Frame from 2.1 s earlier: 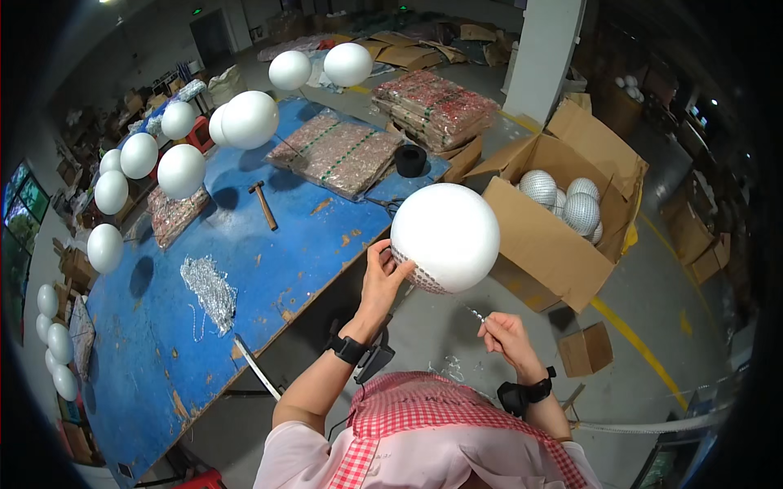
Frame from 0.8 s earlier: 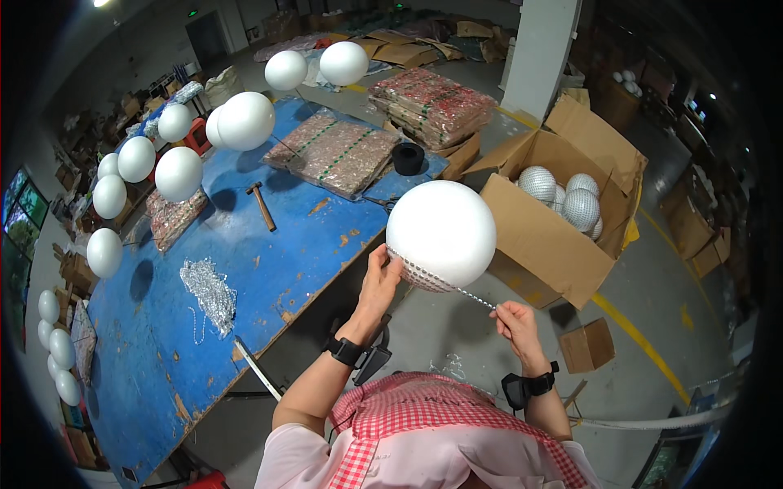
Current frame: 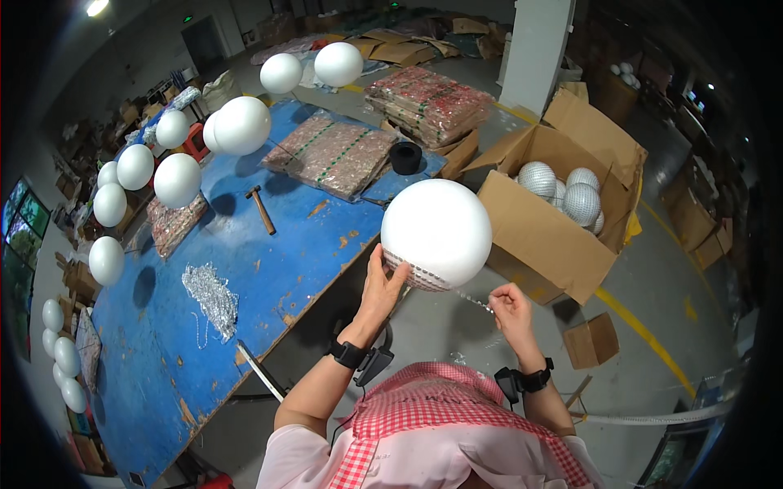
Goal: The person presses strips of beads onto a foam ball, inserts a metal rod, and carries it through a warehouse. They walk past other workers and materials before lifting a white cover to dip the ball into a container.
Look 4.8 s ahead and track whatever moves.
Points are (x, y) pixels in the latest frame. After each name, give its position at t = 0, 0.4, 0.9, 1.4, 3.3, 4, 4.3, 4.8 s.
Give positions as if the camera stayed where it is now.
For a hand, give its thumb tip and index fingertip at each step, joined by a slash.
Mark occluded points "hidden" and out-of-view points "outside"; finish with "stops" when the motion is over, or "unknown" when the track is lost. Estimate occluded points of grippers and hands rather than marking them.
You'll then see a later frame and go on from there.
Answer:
silver bead strip: (455, 291) (448, 293) (450, 296) (442, 279) (451, 291) (451, 287) (453, 292) (469, 289)
right hand: (489, 302)/(487, 306) (479, 329)/(483, 325) (479, 326)/(478, 335) (479, 301)/(477, 308) (483, 312)/(490, 312) (484, 303)/(482, 312) (492, 314)/(490, 315) (513, 311)/(508, 310)

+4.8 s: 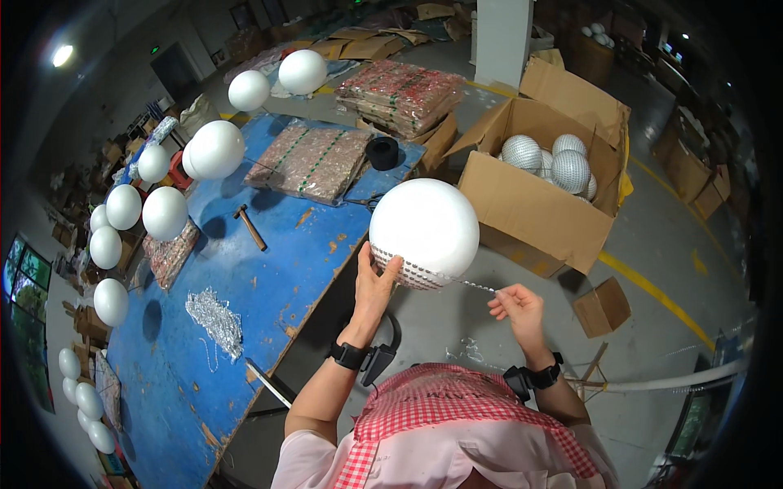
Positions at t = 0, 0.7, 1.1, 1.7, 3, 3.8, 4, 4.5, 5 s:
white foam ball on a metal rod: (425, 233) (426, 235) (426, 235) (425, 236) (420, 232) (441, 170) (447, 156) (444, 67) (426, 44)
silver bead strip: (453, 279) (438, 279) (433, 278) (427, 276) (413, 271) (425, 209) (433, 191) (431, 109) (435, 79)
left hand: (398, 259)/(374, 241) (381, 249)/(372, 245) (409, 268)/(372, 242) (398, 262)/(370, 250) (394, 294)/(390, 294) (412, 241)/(419, 243) (420, 228)/(426, 230) (425, 157)/(432, 157) (435, 133)/(446, 125)
right hand: (502, 295)/(497, 294) (482, 302)/(479, 312) (470, 302)/(469, 310) (458, 290)/(457, 297) (448, 283)/(446, 291) (468, 225)/(465, 248) (480, 210)/(471, 232) (456, 223)/(459, 236) (447, 263)/(437, 272)

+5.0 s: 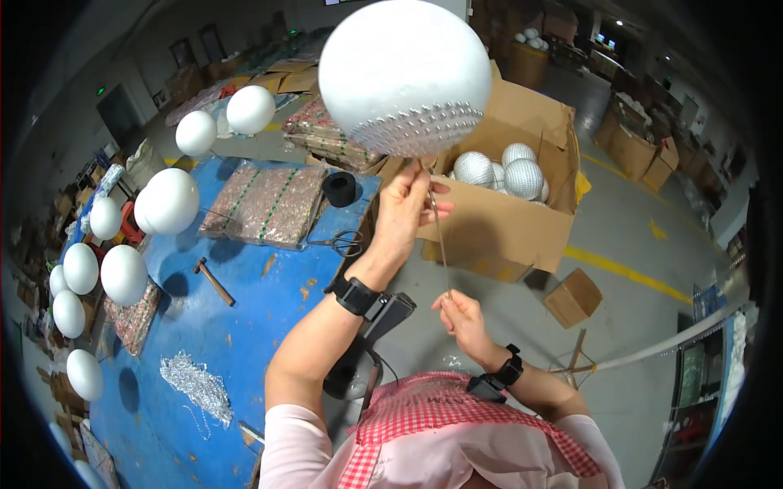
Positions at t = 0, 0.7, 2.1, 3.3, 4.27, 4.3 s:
white foam ball on a metal rod: (406, 77) (411, 120) (455, 106) (421, 138) (422, 158) (422, 160)
silver bead strip: (416, 114) (405, 132) (440, 139) (414, 146) (416, 172) (416, 174)
left hand: (424, 173)/(430, 162) (405, 188)/(410, 184) (417, 194)/(434, 211) (356, 356)/(358, 348) (385, 316)/(396, 310) (386, 316)/(397, 311)
right hand: (444, 299)/(434, 309) (403, 304)/(397, 306) (408, 315)/(402, 317) (373, 329)/(370, 331) (377, 337)/(372, 340) (377, 338)/(373, 342)

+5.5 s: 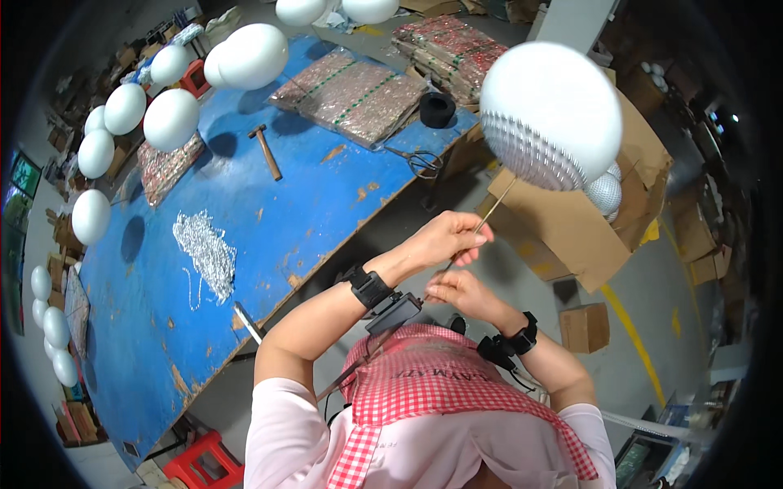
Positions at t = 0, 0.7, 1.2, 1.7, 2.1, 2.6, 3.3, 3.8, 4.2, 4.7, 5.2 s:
white foam ball on a metal rod: (551, 115) (510, 199) (476, 214) (480, 223) stops
silver bead strip: (538, 139) (490, 231) (471, 266) hidden hidden hidden hidden hidden hidden hidden hidden
silver bead strip: hidden hidden hidden (652, 481) outside hidden (633, 373) (603, 396) (615, 369) (579, 374) (614, 356)
left hand: (483, 241)/(485, 247) (435, 303)/(438, 302) (438, 286)/(443, 284) unknown
right hand: (433, 291)/(431, 296) (466, 272)/(459, 265) (474, 333)/(471, 329) unknown

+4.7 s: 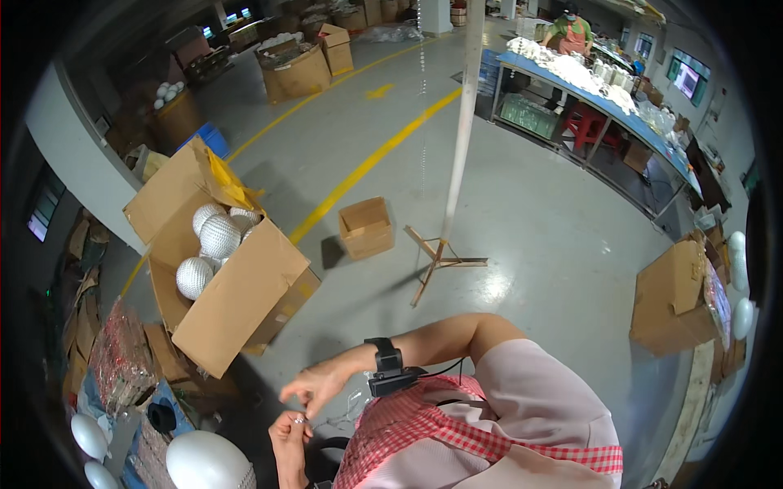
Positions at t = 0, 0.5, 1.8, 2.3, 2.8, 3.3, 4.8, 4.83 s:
silver bead strip: (301, 418) (282, 372) (275, 486) outside outside (261, 472) outside outside
left hand: (302, 419)/(310, 422) (290, 439)/(298, 439) (269, 483)/(272, 479) outside outside outside outside outside
right hand: (309, 409)/(293, 401) (281, 289)/(285, 296) (275, 481)/(277, 479) outside/(261, 486) (273, 487)/outside (252, 466)/(255, 466) outside outside

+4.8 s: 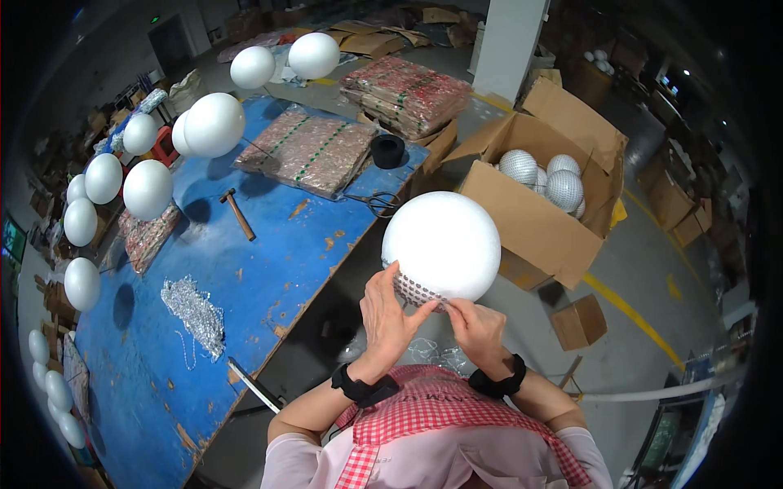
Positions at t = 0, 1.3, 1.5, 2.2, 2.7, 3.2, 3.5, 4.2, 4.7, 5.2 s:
left hand: (431, 305)/(393, 265) (436, 303)/(392, 258) (436, 302)/(392, 258) (438, 302)/(389, 257) (440, 301)/(390, 255) (440, 302)/(390, 256) (438, 300)/(393, 254) (459, 297)/(415, 258) (433, 290)/(428, 266) (418, 296)/(385, 270)
right hand: (451, 309)/(455, 305) (464, 305)/(471, 308) (465, 307)/(472, 308) (465, 305)/(472, 305) (463, 308)/(470, 306) (464, 308)/(471, 306) (462, 303)/(470, 303) (457, 301)/(463, 297) (459, 302)/(466, 299) (461, 307)/(467, 303)

